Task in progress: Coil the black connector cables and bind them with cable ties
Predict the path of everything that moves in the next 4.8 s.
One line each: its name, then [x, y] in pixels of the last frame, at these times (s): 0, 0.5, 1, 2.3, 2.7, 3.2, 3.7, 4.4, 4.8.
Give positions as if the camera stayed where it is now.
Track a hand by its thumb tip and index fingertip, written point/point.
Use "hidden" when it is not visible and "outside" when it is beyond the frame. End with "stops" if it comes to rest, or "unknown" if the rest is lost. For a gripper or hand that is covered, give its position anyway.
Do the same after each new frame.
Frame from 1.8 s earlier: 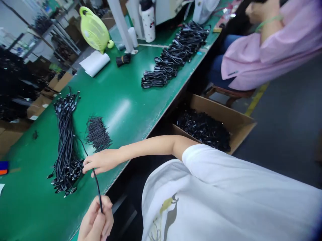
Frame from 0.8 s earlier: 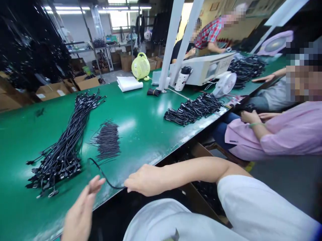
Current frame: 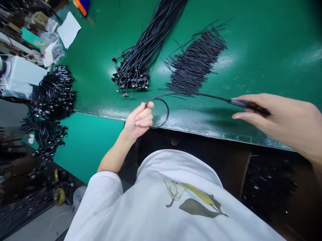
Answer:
black connector cable: [174, 98] [179, 120] [187, 107] [200, 123] [200, 122] [203, 124] [205, 122] [206, 118] [204, 119]
left hand: [143, 103]/[150, 106] [185, 128]/[185, 134] [178, 116]/[178, 126] [193, 120]/[199, 136] [189, 113]/[204, 138] [208, 135]/[210, 140] [196, 131]/[195, 131] [196, 119]/[201, 119] [202, 132]/[198, 124]
right hand: [239, 115]/[229, 103] [190, 132]/[192, 135] [220, 94]/[205, 118] [205, 95]/[205, 100] [202, 97]/[209, 99] [207, 99]/[210, 104] [208, 101]/[214, 104] [224, 98]/[218, 100] [220, 97]/[220, 100]

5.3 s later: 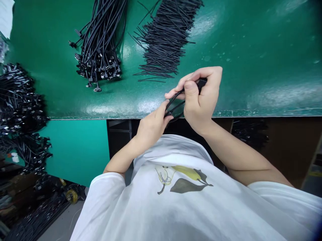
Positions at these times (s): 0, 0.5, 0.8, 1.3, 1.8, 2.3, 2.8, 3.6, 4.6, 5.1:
black connector cable: [180, 102] [181, 110] [180, 108] [176, 113] [147, 93] [143, 95] [169, 102] [170, 96] [171, 104] [169, 102]
left hand: [170, 117]/[170, 100] [180, 120]/[181, 119] [184, 114]/[178, 122] [177, 107]/[180, 124] [145, 90]/[156, 99] [145, 89]/[152, 100] [164, 98]/[170, 114] [168, 96]/[174, 107] [171, 109]/[173, 117] [167, 107]/[173, 117]
right hand: [189, 79]/[190, 82] [184, 73]/[177, 77] [176, 79]/[179, 82] [172, 83]/[170, 85] [161, 116]/[156, 111] [160, 111]/[161, 111] [161, 92]/[165, 98] [160, 89]/[167, 72] [165, 85]/[168, 101] [171, 105]/[165, 94]

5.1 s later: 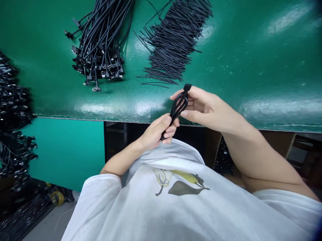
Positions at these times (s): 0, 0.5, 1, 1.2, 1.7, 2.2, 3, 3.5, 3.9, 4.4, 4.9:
black connector cable: [176, 110] [179, 112] [179, 112] [185, 112] [156, 110] [153, 103] [168, 97] [174, 99] [173, 99] [173, 97] [177, 103]
thin black cable tie: [155, 84] [155, 84] [155, 84] [155, 84] [155, 84] [149, 108] hidden hidden hidden hidden hidden
left hand: [174, 116]/[177, 125] [179, 116]/[185, 121] [179, 120]/[184, 122] [180, 121]/[180, 124] [155, 113]/[159, 119] [152, 106]/[156, 102] [164, 107]/[166, 107] [172, 107]/[171, 109] [184, 103]/[173, 108] [171, 108]/[169, 117] [185, 123]/[179, 123]
right hand: [179, 114]/[173, 102] [183, 99]/[175, 83] [183, 105]/[177, 85] [178, 111]/[169, 107] [175, 92]/[173, 95] [163, 110]/[164, 110] [171, 109]/[157, 108] [162, 116]/[168, 111] [164, 112]/[170, 107] [176, 92]/[174, 100] [170, 100]/[172, 105]

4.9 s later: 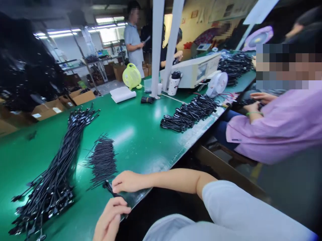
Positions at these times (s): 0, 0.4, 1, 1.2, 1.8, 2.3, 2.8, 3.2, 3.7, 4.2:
black connector cable: [115, 194] [114, 208] [118, 197] [121, 195] [109, 200] [100, 203] [98, 206] [98, 207] [99, 208] [101, 203]
left hand: [117, 208]/[124, 209] [108, 196]/[112, 190] [119, 190]/[124, 184] [113, 196]/[122, 189] [98, 198]/[100, 191] [87, 203]/[90, 191] [80, 204]/[91, 189] [84, 202]/[93, 189] [83, 200]/[96, 184] [90, 197]/[102, 181]
right hand: [112, 195]/[117, 196] [113, 202]/[117, 204] [120, 205]/[112, 187] [122, 202]/[121, 189] [121, 211]/[110, 199] [112, 211]/[107, 199] [109, 205]/[105, 198] [110, 212]/[106, 201] [109, 236]/[105, 226] [107, 211]/[112, 208]

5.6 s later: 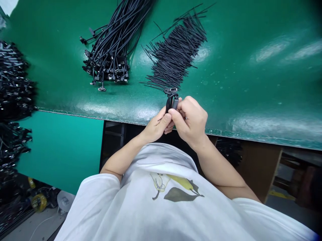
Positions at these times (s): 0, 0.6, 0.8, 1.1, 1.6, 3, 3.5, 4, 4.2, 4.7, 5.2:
black connector cable: [171, 107] [169, 107] [171, 107] [174, 108] [173, 106] [198, 106] [195, 104] [256, 87] outside hidden hidden
left hand: [172, 113]/[183, 105] [172, 116]/[178, 112] [174, 117]/[179, 115] [174, 114]/[177, 119] [172, 107]/[172, 124] [191, 113]/[202, 103] [188, 110]/[201, 100] [170, 99]/[172, 88] [148, 98]/[147, 92] [127, 79]/[119, 63] [96, 45]/[96, 43]
right hand: [171, 110]/[179, 118] [174, 107]/[176, 115] [173, 111]/[172, 106] [176, 106]/[168, 109] [178, 104]/[169, 107] [200, 106]/[188, 99] [185, 111]/[187, 98] [259, 98]/[266, 85] outside [243, 99]/[237, 95] [176, 103]/[174, 102]

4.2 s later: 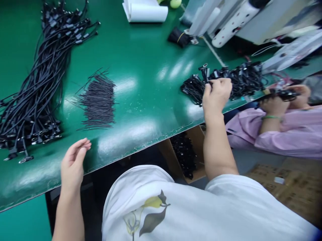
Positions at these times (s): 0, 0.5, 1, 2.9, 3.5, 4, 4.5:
black connector cable: hidden hidden hidden [79, 91] [98, 170] [100, 146] [68, 139]
left hand: [87, 146]/[86, 140] [58, 138]/[44, 127] [6, 119]/[8, 116] [26, 183]/[46, 179] [83, 168]/[94, 154] [71, 169]/[86, 174] [41, 162]/[60, 148]
right hand: [204, 86]/[203, 84] [151, 118]/[149, 116] [116, 137]/[115, 135] [143, 108]/[140, 100] [126, 161]/[123, 161] [129, 127]/[130, 121] [131, 149]/[128, 147]

